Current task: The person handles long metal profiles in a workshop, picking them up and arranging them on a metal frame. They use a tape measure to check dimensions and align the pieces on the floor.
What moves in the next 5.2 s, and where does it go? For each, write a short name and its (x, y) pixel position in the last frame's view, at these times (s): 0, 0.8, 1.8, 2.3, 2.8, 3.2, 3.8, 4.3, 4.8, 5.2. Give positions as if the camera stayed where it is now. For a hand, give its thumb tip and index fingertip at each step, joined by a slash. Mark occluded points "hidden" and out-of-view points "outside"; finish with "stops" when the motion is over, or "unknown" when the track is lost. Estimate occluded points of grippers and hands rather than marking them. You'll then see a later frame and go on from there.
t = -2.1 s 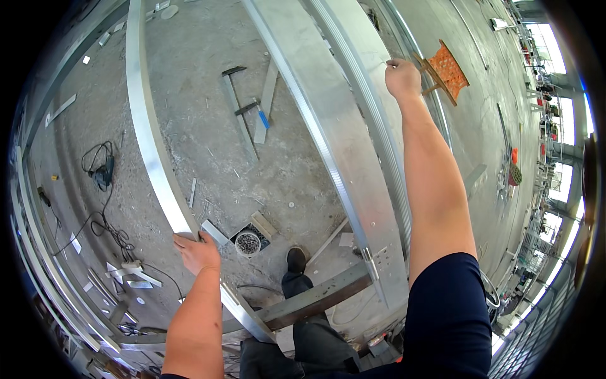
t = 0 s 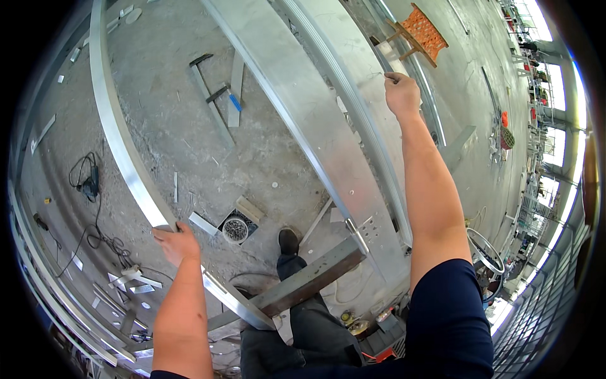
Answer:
thin dark pen-like tool: (391, 79) (348, 299) hidden hidden hidden (362, 322) (355, 326) (321, 331) (305, 321) (317, 311)
left hand: (176, 225)/(151, 230) (174, 217)/(150, 224) (195, 358)/(199, 359) (257, 378)/(256, 377) outside/(253, 378) outside outside/(258, 376) (278, 378)/(282, 378) outside outside
right hand: (389, 80)/(387, 78) (345, 304)/(342, 296) unknown

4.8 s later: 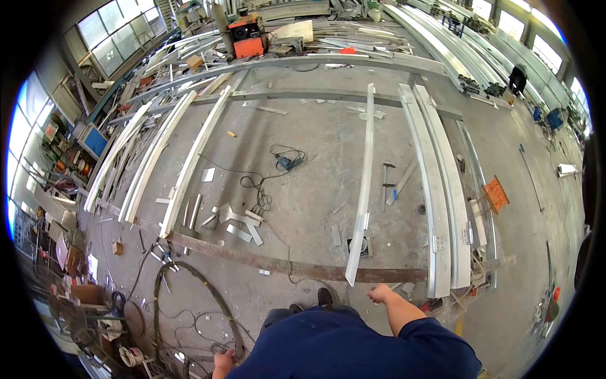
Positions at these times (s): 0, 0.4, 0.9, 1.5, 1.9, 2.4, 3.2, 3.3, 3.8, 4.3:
thin dark pen-like tool: (371, 295) (383, 291) (367, 297) (352, 293) (357, 296) (350, 295) (354, 300) (354, 299) (351, 302) (290, 365)
left hand: (233, 351)/(233, 354) (232, 339)/(228, 339) (226, 306)/(225, 309) (215, 305)/(215, 309) (216, 308)/(214, 312) (209, 306)/(207, 309) (210, 312)/(209, 316) (209, 312)/(206, 316) (211, 289)/(208, 293) (223, 225)/(219, 228)
right hand: (364, 294)/(368, 296) (382, 288)/(382, 291) (364, 295)/(365, 298) (346, 297)/(349, 298) (350, 299)/(351, 302) (345, 299)/(348, 302) (348, 303)/(351, 306) (348, 302)/(351, 305) (350, 306)/(354, 307) (286, 366)/(286, 368)

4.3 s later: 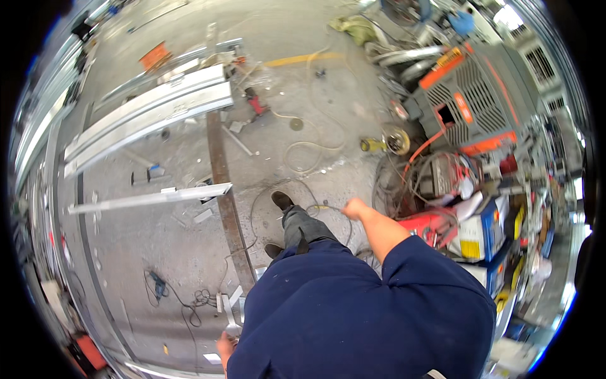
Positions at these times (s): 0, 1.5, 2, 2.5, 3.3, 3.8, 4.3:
thin dark pen-like tool: (340, 210) (380, 257) (375, 233) (334, 199) (261, 150) (273, 157) (188, 165)
left hand: (225, 330)/(230, 333) (265, 307)/(261, 308) (258, 311)/(256, 315) (244, 305)/(248, 308) (240, 315)/(247, 319) (220, 310)/(229, 315) (160, 298)/(167, 300)
right hand: (342, 213)/(346, 212) (381, 256)/(382, 259) (372, 231)/(373, 233) (332, 204)/(335, 203) (255, 149)/(257, 151) (265, 154)/(269, 156) (186, 170)/(191, 167)

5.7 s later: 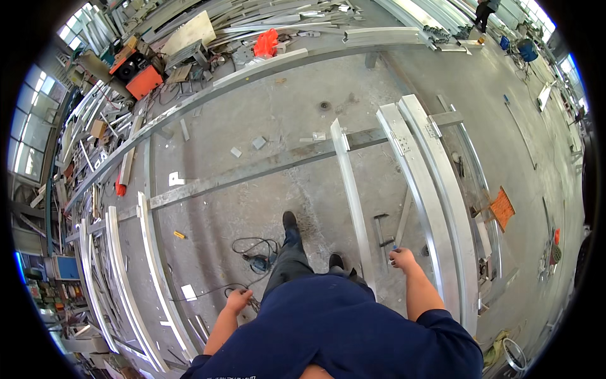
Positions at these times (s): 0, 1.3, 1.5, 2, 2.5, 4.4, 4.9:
thin dark pen-like tool: (394, 251) (382, 166) (379, 196) (361, 195) (357, 137) (361, 59) (379, 50)
left hand: (250, 291)/(250, 294) (221, 152)/(217, 159) (228, 131)/(224, 137) (279, 79)/(275, 82) (289, 56)/(285, 60) (487, 90)/(485, 89) (463, 89)/(462, 91)
right hand: (391, 253)/(391, 255) (380, 162)/(379, 167) (378, 191)/(376, 195) (364, 190)/(361, 195) (352, 131)/(354, 140) (365, 58)/(361, 60) (384, 50)/(380, 52)

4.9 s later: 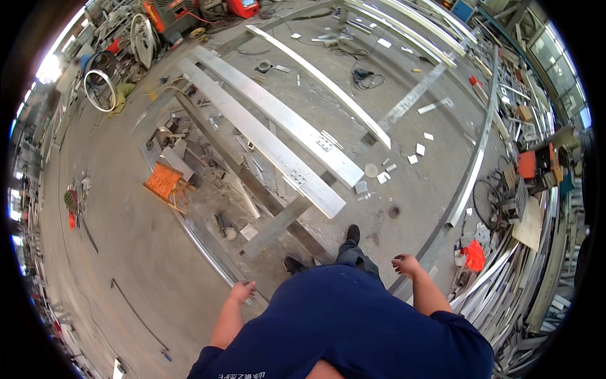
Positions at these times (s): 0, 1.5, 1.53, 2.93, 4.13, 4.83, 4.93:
thin dark pen-like tool: (396, 260) (411, 266) (409, 268) (411, 257) stops
left hand: (253, 282)/(252, 285) (259, 249)/(256, 255) (260, 248)/(256, 254) (267, 268)/(264, 273) stops
right hand: (392, 262)/(393, 262) (408, 266)/(407, 267) (408, 267)/(406, 268) (409, 256)/(408, 257) stops

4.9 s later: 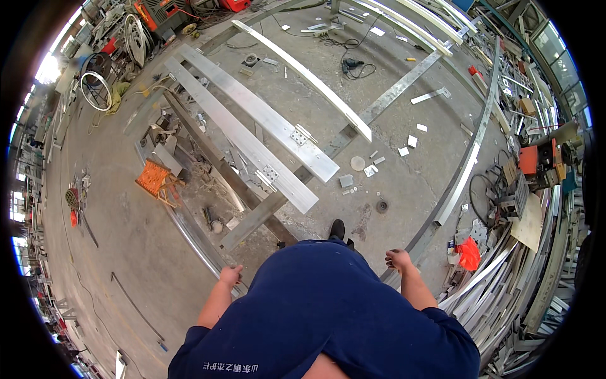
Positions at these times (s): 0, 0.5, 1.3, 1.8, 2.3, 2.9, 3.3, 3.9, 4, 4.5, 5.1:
thin dark pen-like tool: (389, 254) (389, 254) (391, 263) (389, 290) (429, 257) (438, 253) (453, 202) (462, 135) (462, 126) (426, 77) (401, 83)
left hand: (242, 266)/(241, 269) (241, 266)/(241, 270) (239, 262)/(236, 264) (244, 231)/(241, 234) (309, 204)/(301, 205) (325, 200)/(315, 204) (384, 149)/(374, 153) (350, 174)/(352, 186) (360, 187)/(363, 198) (432, 189)/(432, 197) (458, 197)/(460, 197)
right hand: (387, 253)/(386, 254) (387, 254)/(386, 255) (386, 264)/(385, 265) (385, 288)/(383, 290) (427, 255)/(424, 256) (438, 251)/(435, 251) (463, 222)/(460, 225) (466, 141)/(464, 143) (459, 123)/(458, 126) (423, 74)/(422, 77) (404, 86)/(399, 87)

